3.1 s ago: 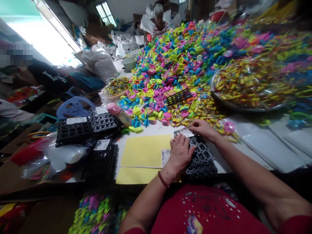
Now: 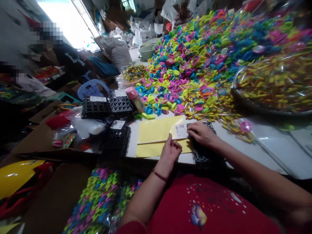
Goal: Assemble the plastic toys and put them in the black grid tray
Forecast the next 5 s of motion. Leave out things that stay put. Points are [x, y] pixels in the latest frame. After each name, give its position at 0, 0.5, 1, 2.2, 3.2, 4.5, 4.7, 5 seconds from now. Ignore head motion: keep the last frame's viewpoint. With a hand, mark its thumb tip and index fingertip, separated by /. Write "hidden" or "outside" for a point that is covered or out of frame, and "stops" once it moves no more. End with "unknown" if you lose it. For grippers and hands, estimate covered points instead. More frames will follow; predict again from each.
white printed label: [181, 131] [175, 130] [170, 133] [171, 138] [170, 137] [203, 126] [202, 126] [200, 127]
yellow backing sheet: [161, 131] [158, 128] [151, 130] [153, 130] [155, 127] [157, 135] stops
left hand: [171, 134]/[172, 140] [172, 134]/[171, 125] [172, 138]/[171, 130] [163, 130]/[169, 128] [166, 134]/[171, 145] [196, 137]/[197, 126] [206, 140]/[205, 126] [207, 139]/[202, 128]
right hand: [189, 131]/[187, 133] [181, 128]/[180, 128] [170, 126]/[171, 125] [170, 128]/[171, 129] [170, 133]/[170, 134] [209, 121]/[210, 122] stops

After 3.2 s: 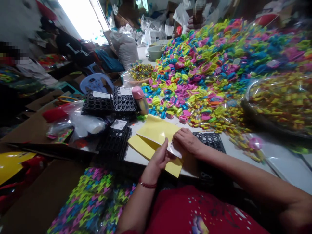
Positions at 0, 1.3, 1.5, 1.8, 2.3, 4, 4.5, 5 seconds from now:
stack of black grid trays: [211, 168] [211, 168] [211, 168] [211, 168] [211, 168] [209, 147] [109, 145] [112, 144]
black grid tray: [211, 144] [211, 144] [211, 144] [211, 144] [211, 144] [209, 140] [109, 142] [112, 139]
white printed label: [174, 144] [210, 137] [210, 137] [206, 137] [204, 135] hidden [117, 129] [118, 129]
yellow backing sheet: [158, 132] [159, 140] [159, 140] [159, 140] [159, 140] [159, 140] [159, 140] [163, 142]
left hand: [171, 142]/[175, 153] [203, 149]/[205, 137] [213, 153]/[213, 138] [214, 152]/[209, 139] [211, 151]/[206, 140] [205, 171]/[191, 140] [104, 143]/[106, 141] [104, 139]/[96, 141]
right hand: [175, 140]/[174, 142] [218, 133]/[219, 134] [217, 133]/[218, 134] [216, 133]/[217, 134] [206, 135]/[216, 129] unknown

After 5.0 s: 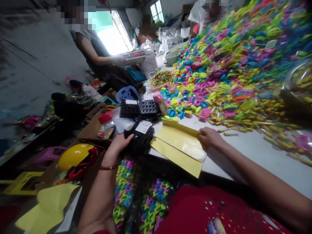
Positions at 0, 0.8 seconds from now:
yellow backing sheet: [182, 138] [228, 146]
yellow backing sheet: [176, 157] [212, 137]
left hand: [134, 134]/[129, 136] [222, 159]/[214, 151]
right hand: [199, 135]/[201, 137] [236, 173]/[232, 162]

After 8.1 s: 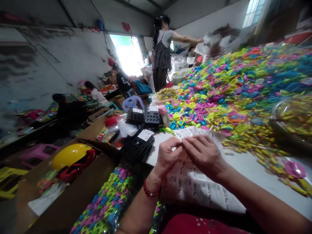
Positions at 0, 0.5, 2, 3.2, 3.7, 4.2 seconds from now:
yellow-backed sheet of printed labels: [201, 177] [204, 179] [170, 158] [23, 208] hidden hidden
white printed label: [185, 133] [187, 134] hidden hidden hidden [210, 162]
left hand: [184, 146]/[185, 149] [186, 146]/[186, 145] [126, 148]/[124, 149] [55, 197]/[55, 197] unknown

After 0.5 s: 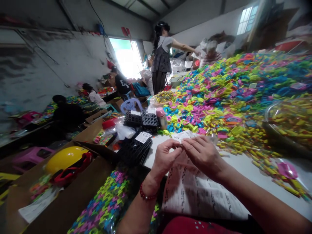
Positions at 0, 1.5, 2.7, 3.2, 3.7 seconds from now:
yellow-backed sheet of printed labels: [200, 181] [167, 160] [14, 215] hidden hidden
white printed label: [183, 136] hidden hidden hidden [206, 164]
left hand: [183, 148]/[183, 147] [124, 151]/[121, 151] [48, 203]/[49, 202] unknown

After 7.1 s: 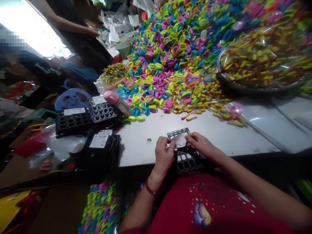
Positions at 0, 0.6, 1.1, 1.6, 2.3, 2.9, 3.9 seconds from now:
white printed label: [180, 140] [181, 135] [181, 134] [180, 135] [183, 136] [183, 133] [97, 141]
black grid tray: [186, 155] [186, 155] [186, 155] [186, 155] [186, 155] [186, 148] [94, 151]
left hand: [173, 142]/[173, 146] [173, 133]/[173, 138] [174, 133]/[173, 136] [173, 133]/[171, 135] [185, 143]/[186, 132] [193, 177]/[190, 145] [162, 160]/[165, 164]
right hand: [185, 137]/[187, 141] [188, 133]/[191, 137] [188, 132]/[190, 136] [187, 132]/[189, 136] [189, 130]/[190, 125] [192, 125]/[191, 129] [215, 121]/[214, 122]

